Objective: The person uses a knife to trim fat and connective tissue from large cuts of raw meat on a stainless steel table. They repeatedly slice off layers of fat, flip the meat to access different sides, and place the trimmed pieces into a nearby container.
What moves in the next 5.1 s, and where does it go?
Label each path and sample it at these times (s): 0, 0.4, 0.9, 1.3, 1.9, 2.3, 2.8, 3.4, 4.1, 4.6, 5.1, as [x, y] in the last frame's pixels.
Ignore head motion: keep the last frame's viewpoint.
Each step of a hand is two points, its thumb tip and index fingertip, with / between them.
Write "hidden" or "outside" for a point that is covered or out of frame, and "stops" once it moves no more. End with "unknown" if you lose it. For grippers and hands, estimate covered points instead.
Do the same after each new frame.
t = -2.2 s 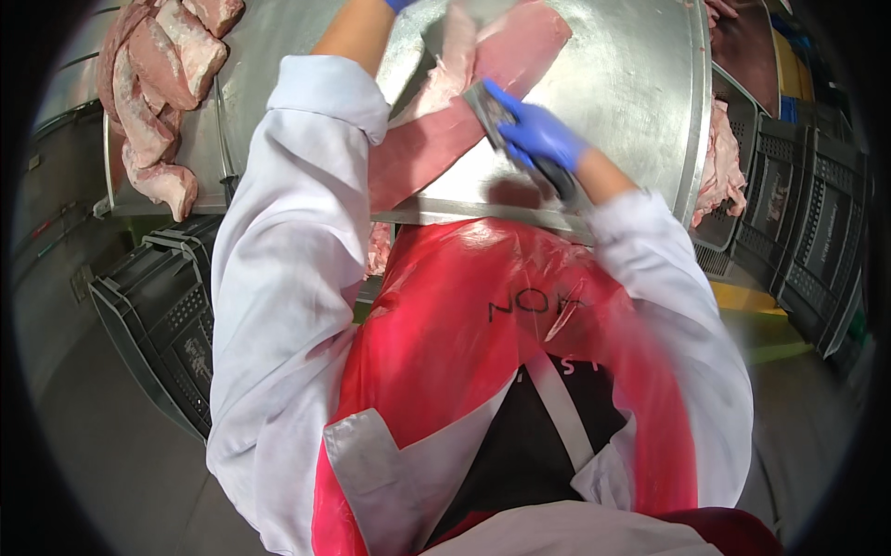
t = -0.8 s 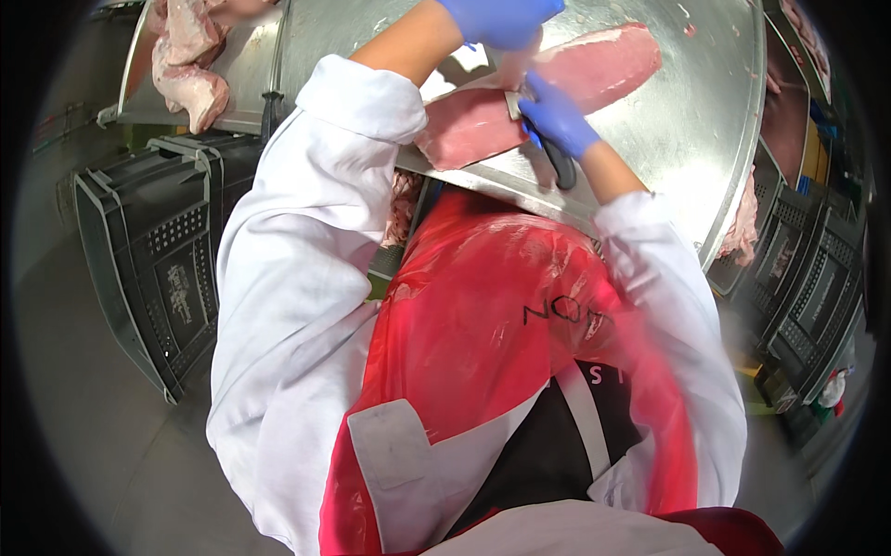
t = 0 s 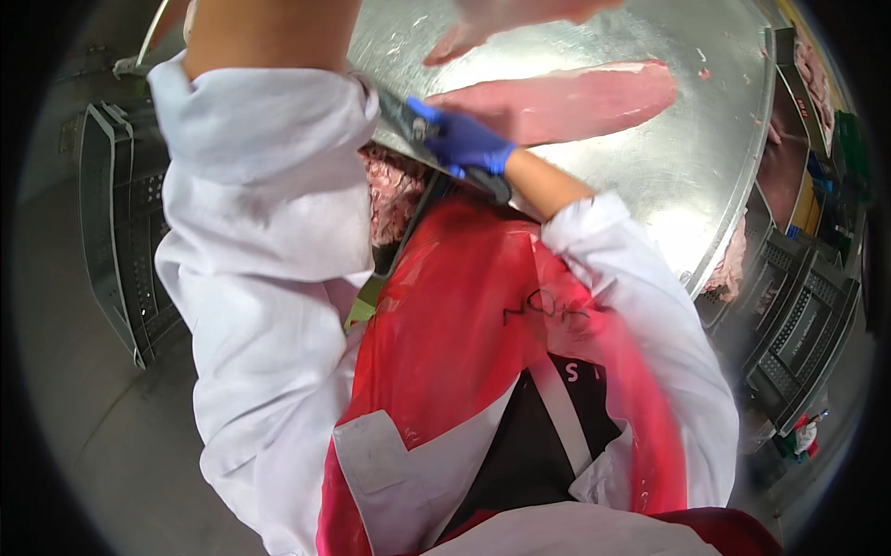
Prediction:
large butcher knife: [411, 125] [702, 181] [622, 209] [636, 218] [631, 205] [689, 181] [712, 215] [740, 254] [713, 243] [668, 232] [659, 177]
thin strip of fatty meat: [501, 19] [785, 133] [635, 177] [638, 183] [586, 190] [602, 228] [635, 190] [640, 221] [659, 226] [628, 173] [625, 167]
lean pink meat offcut: hidden hidden hidden hidden [656, 167] [693, 148] [717, 164] [745, 185] stops
left hand: outside [738, 110]/[737, 65] [585, 200]/[579, 171] [587, 216]/[582, 204] [556, 199]/[551, 189] [574, 236]/[575, 229] [654, 217]/[654, 218] [629, 208]/[627, 190] [673, 205]/[669, 205] [616, 176]/[615, 182] [599, 192]/[601, 195]
right hand: [433, 144]/[419, 113] [682, 207]/[692, 194] [639, 252]/[640, 226] [651, 257]/[652, 230] [649, 242]/[651, 216] [689, 207]/[695, 188] [717, 230]/[704, 220] [743, 268]/[729, 270] [713, 263]/[700, 253] [677, 249]/[677, 227] [665, 209]/[669, 189]

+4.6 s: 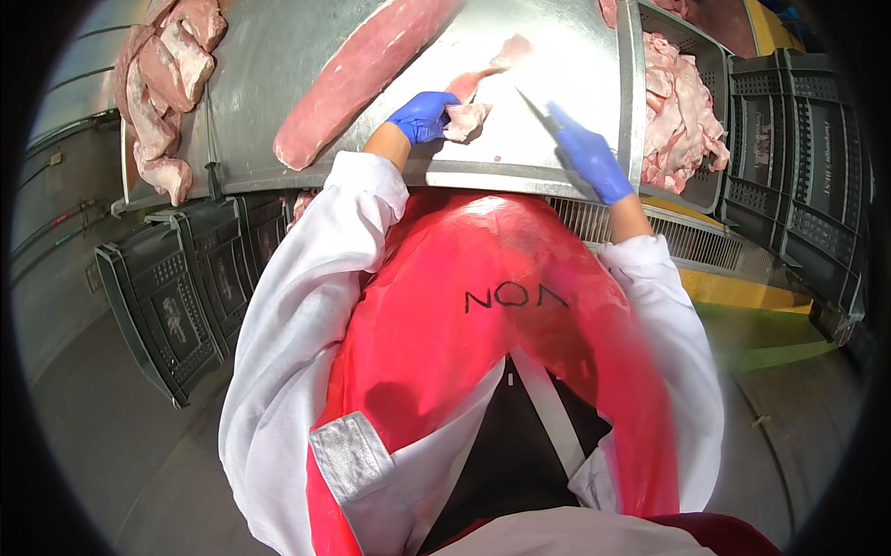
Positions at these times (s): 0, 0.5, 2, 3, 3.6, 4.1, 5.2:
large butcher knife: [543, 117] [505, 70] [500, 128] [479, 102] [463, 87] [580, 73] [660, 244]
thin strip of fatty meat: [476, 89] [459, 85] [475, 93] [458, 68] [468, 103] [385, 112] hidden
small meat scraps: hidden hidden hidden hidden [461, 82] [561, 53] [554, 53]
left hand: [462, 99]/[471, 105] [448, 125]/[453, 127] [441, 121]/[440, 113] [440, 98]/[437, 85] [460, 126]/[459, 121] [383, 125]/[375, 117] [583, 56]/[588, 41]
right hand: [562, 128]/[557, 106] [533, 97]/[528, 74] [538, 162]/[530, 130] [512, 133]/[507, 108] [493, 114]/[489, 86] [594, 110]/[584, 100] [650, 283]/[632, 269]

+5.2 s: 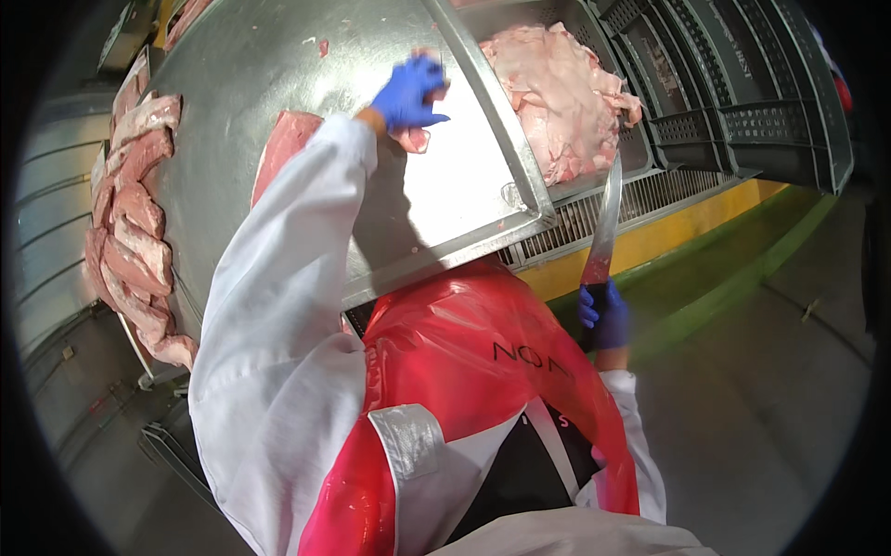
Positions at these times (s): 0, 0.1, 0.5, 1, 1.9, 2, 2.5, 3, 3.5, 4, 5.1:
large butcher knife: [606, 236] [596, 226] [460, 128] [282, 150] [287, 92] [293, 96] [277, 101] [284, 125] [290, 127] [315, 163] [309, 168]
long pink pork loin: [283, 153] [283, 153] [283, 153] [283, 153] [344, 165] [354, 161] [342, 169] [351, 174] [342, 170] [359, 177] [359, 177]
small meat scraps: [418, 118] [400, 155] [316, 281] hidden hidden hidden hidden hidden hidden hidden hidden
narrow strip of fat and sinew: hidden hidden hidden hidden hidden hidden hidden [287, 143] [268, 152] [272, 168] [288, 175]
left hand: [443, 105]/[441, 86] [418, 154]/[416, 145] [308, 267]/[302, 271] [278, 344]/[264, 346] [272, 119]/[277, 122] [282, 116]/[285, 117] [268, 123]/[272, 126] [263, 120]/[266, 121] [243, 126]/[249, 129] [240, 164]/[244, 165] [264, 150]/[261, 147]
right hand: [612, 278]/[589, 274] [607, 268]/[584, 263] [484, 168]/[477, 148] [308, 170]/[308, 168] [297, 109]/[303, 109] [298, 112]/[304, 110] [274, 112]/[284, 101] [282, 130]/[271, 112] [300, 124]/[282, 121] [339, 160]/[319, 142] [325, 163]/[300, 153]

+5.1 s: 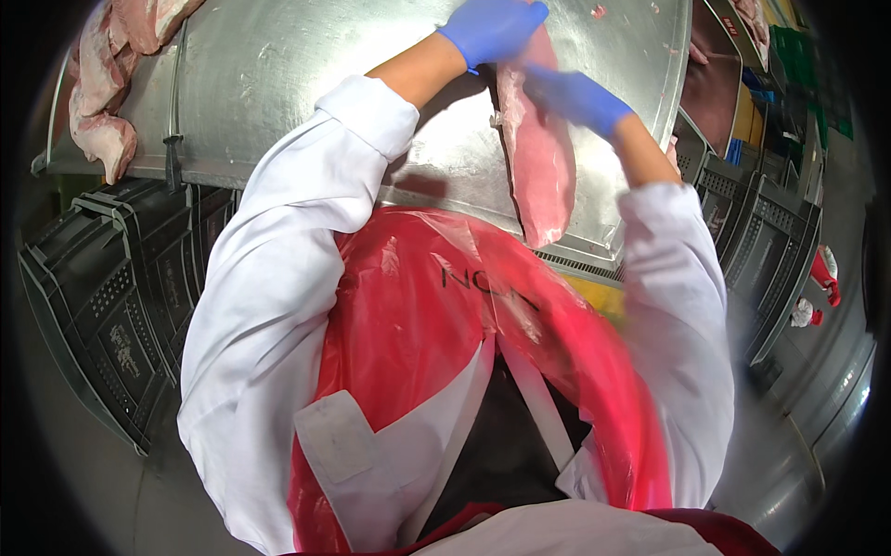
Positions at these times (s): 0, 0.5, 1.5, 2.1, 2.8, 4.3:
large butcher knife: [518, 81] [509, 121] [519, 110] [532, 167] [574, 172] [527, 188]
narrow strip of fat and sinew: [510, 69] [510, 79] [122, 222] hidden hidden hidden
left hand: [518, 29]/[513, 21] [512, 11]/[512, 1] [92, 197]/[99, 181] [263, 207]/[244, 197] [505, 142]/[502, 133] [358, 220]/[363, 209]
right hand: [542, 97]/[522, 61] [556, 155]/[532, 114] [549, 146]/[545, 101] [555, 216]/[545, 170] [570, 212]/[592, 169] [530, 233]/[548, 193]

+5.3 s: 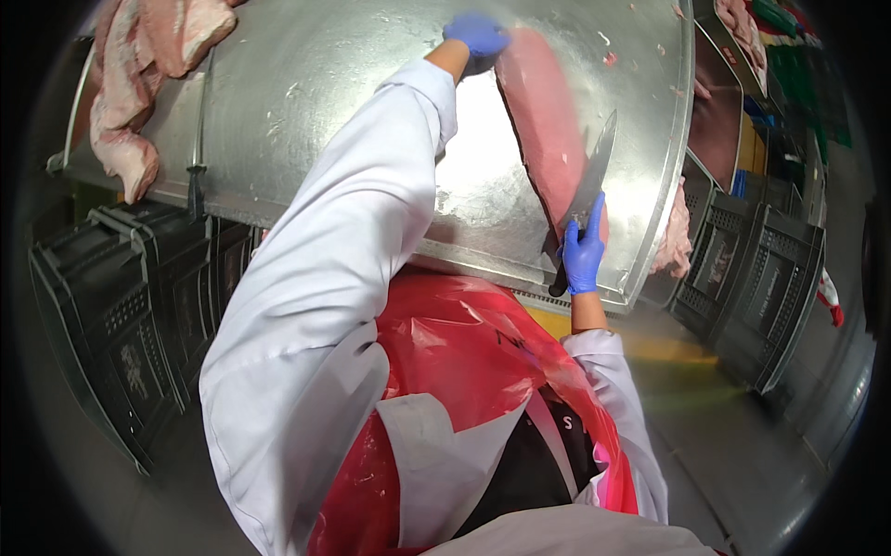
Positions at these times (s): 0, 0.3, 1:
large butcher knife: [589, 192] [595, 193] [479, 30]
long pink pork loin: [547, 132] [545, 128] [527, 113]
left hand: [504, 38]/[493, 22] [520, 42]/[520, 42] [436, 38]/[427, 36]
right hand: [575, 224]/[601, 194] [576, 223]/[607, 196] [492, 62]/[491, 24]

